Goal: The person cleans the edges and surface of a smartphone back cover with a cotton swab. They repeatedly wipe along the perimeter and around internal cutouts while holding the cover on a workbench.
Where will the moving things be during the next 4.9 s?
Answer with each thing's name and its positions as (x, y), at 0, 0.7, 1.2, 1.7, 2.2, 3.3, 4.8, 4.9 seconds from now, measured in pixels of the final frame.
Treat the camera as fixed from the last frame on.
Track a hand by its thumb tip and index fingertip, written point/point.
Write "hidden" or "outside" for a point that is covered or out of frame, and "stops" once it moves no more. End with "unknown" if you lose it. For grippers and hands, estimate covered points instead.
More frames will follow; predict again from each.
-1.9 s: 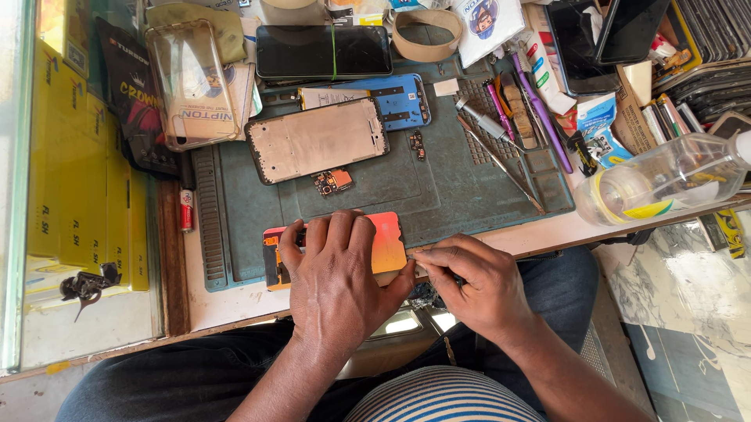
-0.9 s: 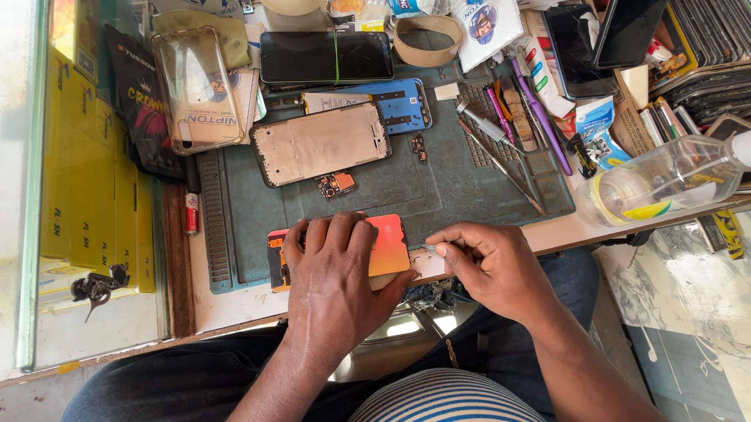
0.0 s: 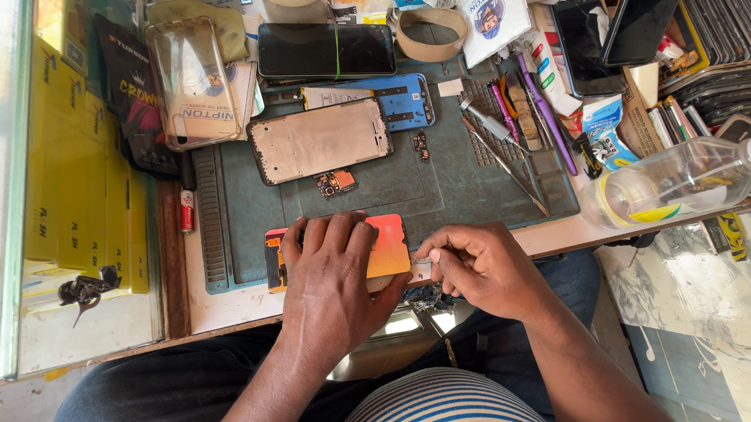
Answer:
left hand: (402, 279)/(367, 232) (399, 280)/(366, 237) (400, 276)/(365, 235) (399, 276)/(364, 234) (399, 278)/(365, 232) (390, 281)/(366, 235) (411, 293)/(377, 221) (412, 292)/(378, 220)

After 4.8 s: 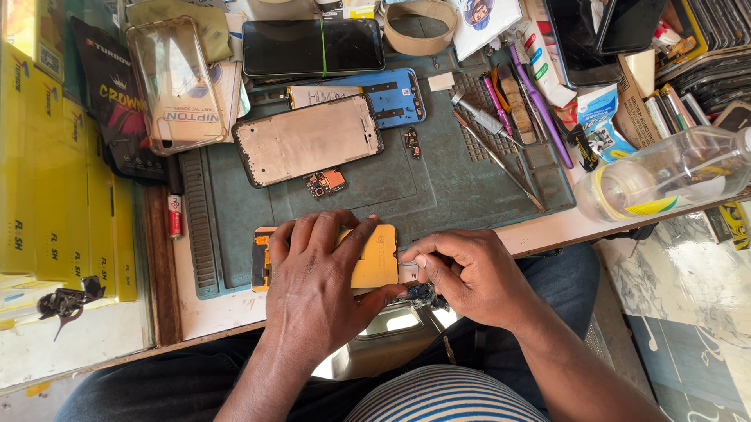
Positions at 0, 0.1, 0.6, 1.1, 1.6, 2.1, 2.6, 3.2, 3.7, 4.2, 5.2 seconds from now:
small thin metal blade: (408, 271) (408, 271) (408, 272) (410, 273) (409, 272) (406, 275) (408, 272) (407, 275) (406, 275) (423, 284) (407, 273)
right hand: (420, 258)/(408, 254) (420, 259)/(407, 256) (418, 261)/(407, 258) (418, 262)/(407, 261) (418, 260)/(407, 257) (413, 269)/(404, 264) (418, 258)/(407, 255) (417, 265)/(407, 265) (413, 260)/(402, 260) (427, 274)/(417, 262) (411, 293)/(413, 285)

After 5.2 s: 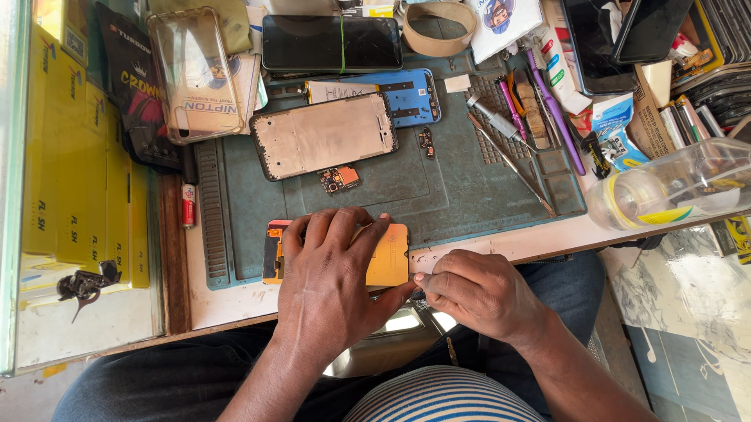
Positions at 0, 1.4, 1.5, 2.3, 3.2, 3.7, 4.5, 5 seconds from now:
right hand: (421, 291)/(424, 284) (424, 293)/(420, 274) (420, 291)/(418, 272) (423, 294)/(418, 275) (420, 289)/(419, 275) (415, 283)/(420, 275) (429, 264)/(419, 264) (428, 261)/(418, 262)

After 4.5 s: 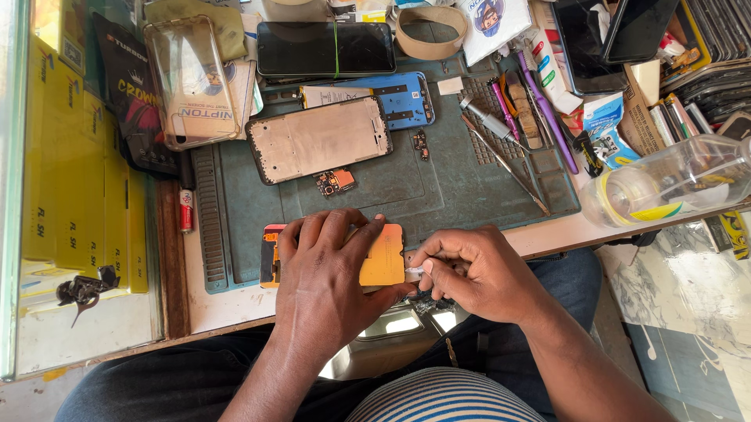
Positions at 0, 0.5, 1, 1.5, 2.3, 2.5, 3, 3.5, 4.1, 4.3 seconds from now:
orange-gold smartphone panel: (381, 257) (381, 256) (380, 256) (381, 254) (381, 255) (381, 255) (380, 255) (378, 251) (376, 243) (376, 241)
small thin metal blade: (414, 273) (414, 272) (413, 275) (412, 270) (413, 270) (412, 268) (413, 270) (427, 254) (428, 234) (421, 237)
left hand: (411, 293)/(376, 222) (412, 290)/(376, 222) (410, 294)/(376, 221) (411, 288)/(375, 221) (413, 288)/(376, 220) (413, 289)/(375, 219) (413, 290)/(376, 219) (405, 290)/(374, 213) (393, 272)/(374, 208) (392, 270)/(374, 206)
right hand: (425, 264)/(415, 265) (424, 261)/(414, 262) (424, 267)/(413, 270) (425, 257)/(413, 257) (423, 260)/(413, 261) (423, 256)/(412, 254) (422, 261)/(411, 257) (435, 245)/(422, 245) (429, 223)/(421, 218) (426, 231)/(419, 227)

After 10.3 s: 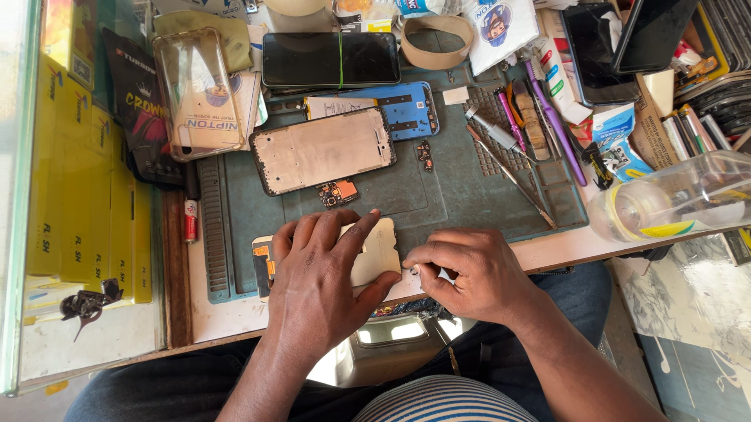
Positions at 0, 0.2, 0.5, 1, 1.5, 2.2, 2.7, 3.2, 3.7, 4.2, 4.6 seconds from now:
orange-gold smartphone panel: (377, 252) (378, 252) (377, 253) (376, 252) (377, 257) (377, 262) (377, 263) (376, 263) (376, 272) stops
small thin metal blade: (411, 270) (410, 267) (410, 269) (410, 271) (415, 265) (410, 277) (410, 271) (408, 279) (424, 233) (415, 258) (418, 257)
left hand: (395, 279)/(369, 217) (393, 278)/(369, 216) (393, 278)/(369, 215) (394, 278)/(369, 214) (392, 283)/(371, 218) (396, 290)/(376, 225) (395, 290)/(375, 226) (394, 292)/(376, 226) (402, 312)/(382, 230) (399, 314)/(383, 235) (401, 314)/(382, 237)
right hand: (419, 266)/(411, 260) (418, 262)/(412, 258) (419, 266)/(412, 259) (419, 268)/(413, 264) (421, 259)/(414, 253) (417, 270)/(411, 267) (416, 264)/(411, 262) (418, 272)/(412, 268) (432, 240)/(422, 226) (427, 251)/(414, 249) (428, 250)/(415, 248)

